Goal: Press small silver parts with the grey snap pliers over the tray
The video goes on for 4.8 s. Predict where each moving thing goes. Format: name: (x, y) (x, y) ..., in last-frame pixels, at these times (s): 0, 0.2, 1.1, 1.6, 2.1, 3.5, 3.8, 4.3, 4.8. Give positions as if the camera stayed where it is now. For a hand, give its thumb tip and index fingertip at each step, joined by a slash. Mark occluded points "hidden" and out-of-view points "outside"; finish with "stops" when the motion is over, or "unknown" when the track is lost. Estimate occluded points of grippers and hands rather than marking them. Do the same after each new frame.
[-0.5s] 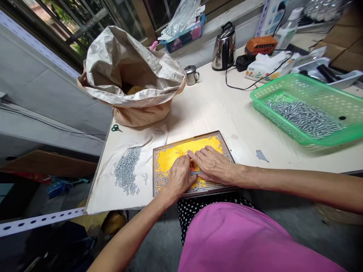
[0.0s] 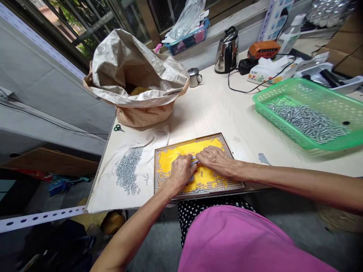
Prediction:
grey snap pliers: (194, 162) (193, 164) (189, 169) (193, 166) (193, 161) (195, 163) stops
small silver part: hidden hidden hidden hidden (166, 168) (189, 174) (190, 174) (190, 173) hidden
left hand: (195, 164)/(191, 161) (198, 163)/(193, 156) (146, 177)/(146, 179) (144, 181)/(144, 183) (167, 168)/(166, 168) (192, 173)/(191, 175) stops
right hand: (203, 158)/(200, 159) (203, 161)/(194, 155) (211, 166)/(210, 169) (211, 163)/(210, 165) (211, 157)/(210, 161) (211, 160)/(210, 163) (208, 166)/(206, 159) (205, 167)/(196, 144) (205, 166)/(203, 150)

